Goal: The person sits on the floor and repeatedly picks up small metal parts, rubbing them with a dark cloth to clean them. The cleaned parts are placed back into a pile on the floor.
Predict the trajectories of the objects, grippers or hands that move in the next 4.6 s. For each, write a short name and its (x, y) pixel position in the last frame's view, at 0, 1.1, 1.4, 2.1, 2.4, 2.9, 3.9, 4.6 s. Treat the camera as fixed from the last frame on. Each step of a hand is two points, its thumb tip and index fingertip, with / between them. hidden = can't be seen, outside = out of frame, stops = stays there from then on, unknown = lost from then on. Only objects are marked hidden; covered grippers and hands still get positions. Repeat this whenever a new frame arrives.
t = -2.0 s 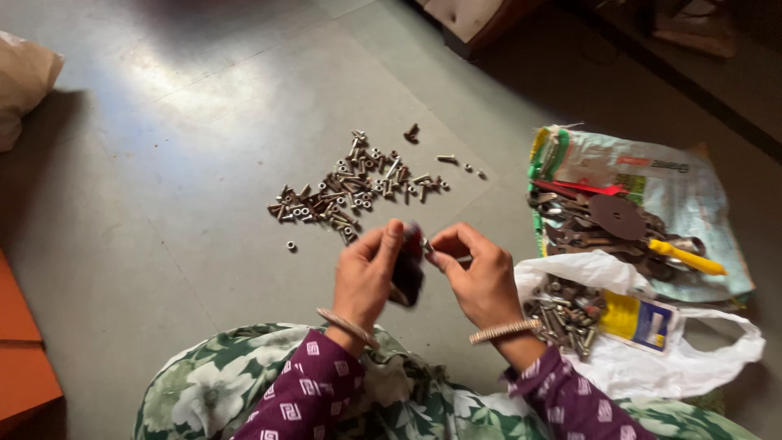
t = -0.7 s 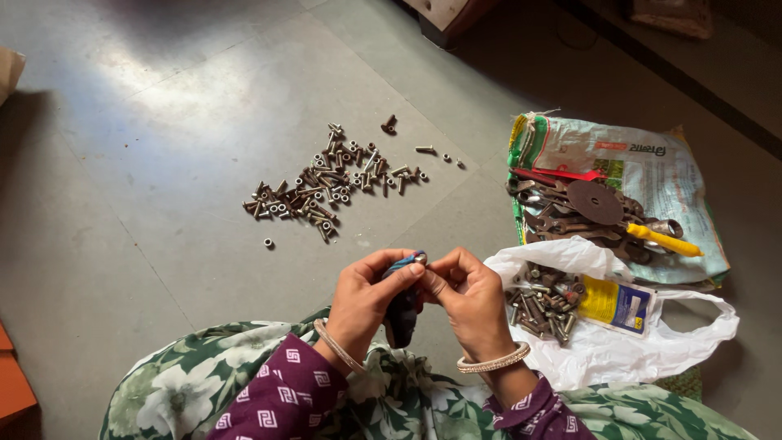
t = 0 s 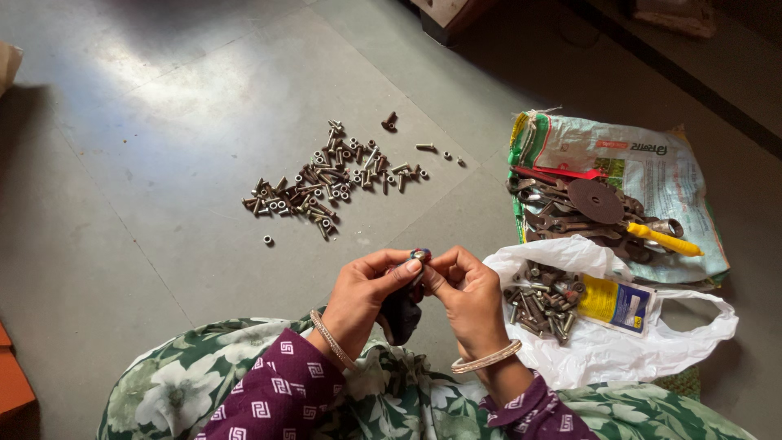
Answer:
dark cloth: (401, 306) (396, 305) (395, 312) (411, 276) (410, 300) (411, 299) (397, 301) (402, 294)
left hand: (414, 262)/(423, 261) (410, 260)/(405, 267) (400, 259)/(407, 276) (422, 270)/(421, 248) (405, 260)/(406, 258) (423, 272)/(412, 252) (389, 243)/(407, 247) (403, 245)/(417, 243)
right hand: (422, 268)/(426, 275) (422, 266)/(418, 255) (425, 268)/(416, 261) (440, 256)/(439, 253) (432, 261)/(431, 255) (436, 253)/(430, 239) (419, 261)/(415, 250) (432, 254)/(430, 242)

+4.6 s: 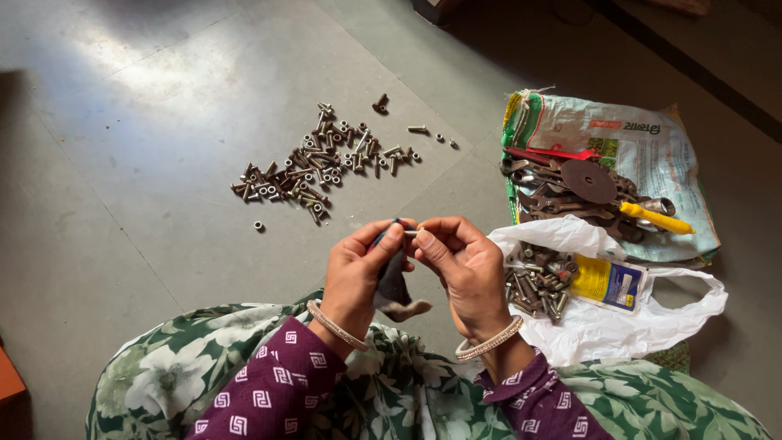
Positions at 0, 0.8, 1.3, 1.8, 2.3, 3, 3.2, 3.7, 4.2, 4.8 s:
dark cloth: (395, 280) (367, 242) (368, 242) (370, 238) (398, 275) (386, 257) (389, 253) (393, 258) (392, 262) (380, 273)
flat-headed metal bolt: (393, 166) (393, 166) (397, 186) (401, 205) (418, 239) (408, 227) (408, 227) (412, 223) (414, 226) (406, 223)
left hand: (396, 230)/(410, 228) (353, 206)/(365, 205) (356, 202)/(367, 208) (339, 200)/(356, 204) (402, 234)/(413, 234) (365, 211)/(385, 212) (378, 206)/(397, 206) (402, 232)/(397, 226) (404, 234)/(400, 227) (398, 223)/(398, 226)
right hand: (425, 239)/(423, 228) (460, 231)/(469, 222) (387, 177)/(402, 180) (412, 211)/(416, 209) (430, 249)/(427, 241) (410, 232)/(417, 216) (420, 224)/(421, 223) (415, 226)/(412, 223) (417, 223)/(416, 233) (411, 228)/(412, 219)

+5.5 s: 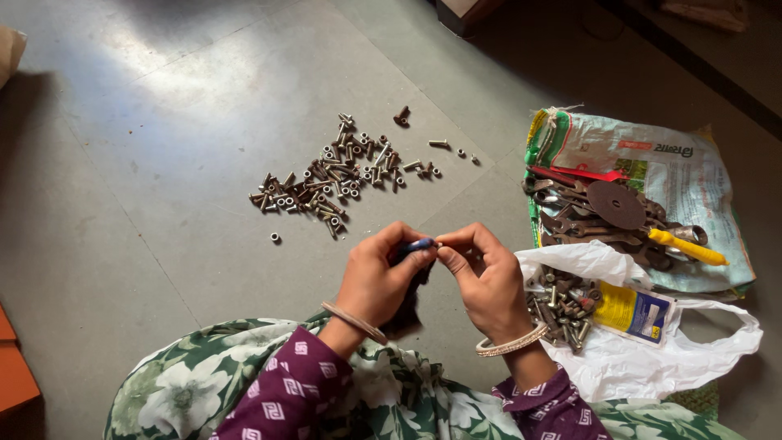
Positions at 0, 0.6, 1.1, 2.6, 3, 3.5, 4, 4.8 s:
dark cloth: (408, 291) (433, 251) (410, 300) (390, 263) (393, 264) (394, 276) (398, 272) (418, 299)
long silver bolt: (412, 165) (412, 165) (412, 165) (412, 165) (404, 174) (415, 216) (404, 246) (437, 267)
left hand: (427, 253)/(424, 247) (425, 253)/(432, 242) (428, 247)/(425, 250) (373, 227)/(384, 232) (379, 226)/(381, 232) (383, 238)/(384, 244) (378, 228)/(394, 239) (429, 251)/(431, 261)
right hand: (441, 250)/(442, 247) (444, 238)/(441, 252) (437, 247)/(443, 246) (420, 180)/(423, 170) (415, 180)/(417, 170) (424, 218)/(425, 212) (425, 240)/(424, 237) (440, 257)/(443, 259)

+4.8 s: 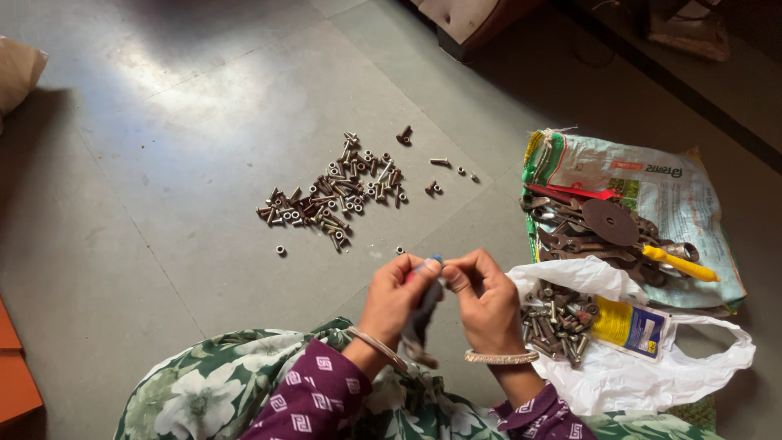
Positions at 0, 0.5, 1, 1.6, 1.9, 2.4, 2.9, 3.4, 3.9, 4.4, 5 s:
dark cloth: (422, 310) (420, 302) (402, 296) (419, 292) (415, 296) (424, 299) (447, 316) (433, 310) (399, 300) (402, 279) (439, 294)
long silver bolt: (442, 279) (447, 260) (440, 259) (442, 260) (443, 260) (475, 281) (503, 299) (528, 315) hidden hidden hidden
silver hex nut: (400, 249) (400, 249) (400, 249) (400, 249) (400, 249) (400, 249) (400, 249) (400, 249) (400, 249) (416, 248) (467, 262)
left hand: (433, 264)/(434, 274) (431, 263)/(440, 257) (415, 246)/(429, 260) (434, 256)/(434, 249) (427, 246)/(436, 248) (435, 260)/(420, 256) (463, 287)/(453, 284) (431, 267)/(444, 276) (370, 263)/(387, 269) (398, 243)/(392, 236) (450, 271)/(452, 255)
right hand: (444, 269)/(447, 272) (456, 261)/(454, 249) (445, 265)/(448, 250) (451, 270)/(458, 256) (441, 270)/(451, 266) (446, 269)/(451, 261) (473, 287)/(464, 281) (534, 315)/(532, 306) (428, 263)/(426, 253) (421, 246)/(420, 241) (477, 267)/(473, 260)

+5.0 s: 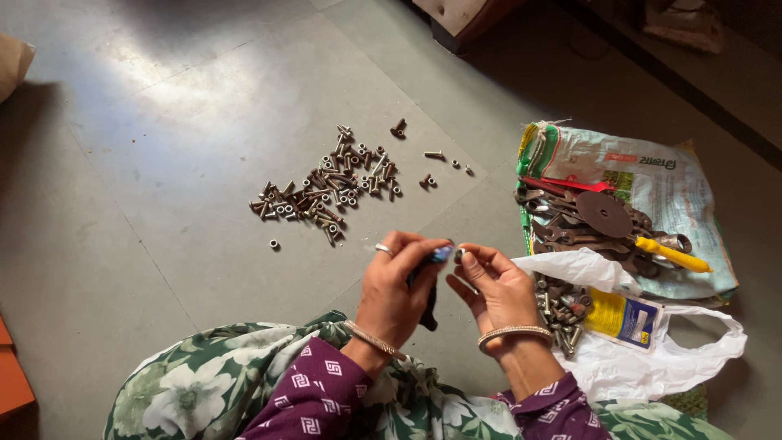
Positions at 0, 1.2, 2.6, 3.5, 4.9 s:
dark cloth: (430, 285) (425, 286) (434, 263) hidden (374, 276)
left hand: (441, 262)/(443, 246) (438, 260)/(444, 242) (431, 260)/(435, 243) (331, 229)/(337, 216) (379, 235)/(366, 244)
right hand: (469, 259)/(466, 252) (453, 249)/(457, 237) (466, 240)/(455, 240) (479, 276)/(472, 267) (395, 261)/(396, 251)

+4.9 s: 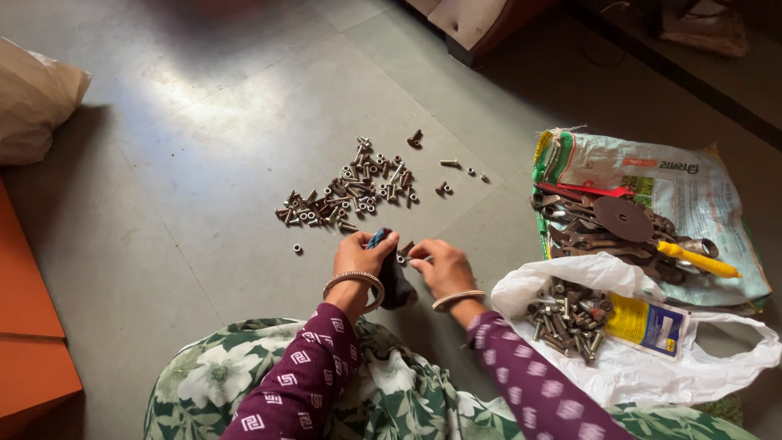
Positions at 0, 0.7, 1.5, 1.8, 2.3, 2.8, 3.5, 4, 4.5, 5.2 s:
dark cloth: (391, 274) (428, 311) (428, 325) (433, 299) (425, 278) (430, 295) (448, 298) (381, 251) (400, 238) (442, 236)
small dark nut: hidden (451, 279) (450, 278) (454, 265) (462, 258) (451, 267) (539, 286) hidden hidden hidden
rusty bolt: (406, 249) (406, 249) (406, 249) (406, 249) (406, 249) (406, 249) (406, 249) (410, 242) (424, 234) hidden
left hand: (395, 235)/(383, 244) (444, 287)/(442, 275) (436, 266)/(446, 285) (446, 255)/(440, 261) (419, 231)/(426, 238) (444, 260)/(442, 261) (447, 284)/(445, 276) (377, 235)/(366, 238) (394, 229)/(388, 240) (429, 237)/(441, 235)
right hand: (411, 260)/(411, 250) (461, 282)/(458, 278) (453, 274)/(452, 270) (463, 259)/(455, 254) (474, 249)/(461, 245) (459, 261)/(457, 266) (540, 299)/(543, 289) (418, 251)/(410, 232) (434, 243)/(433, 242) (446, 257)/(448, 256)

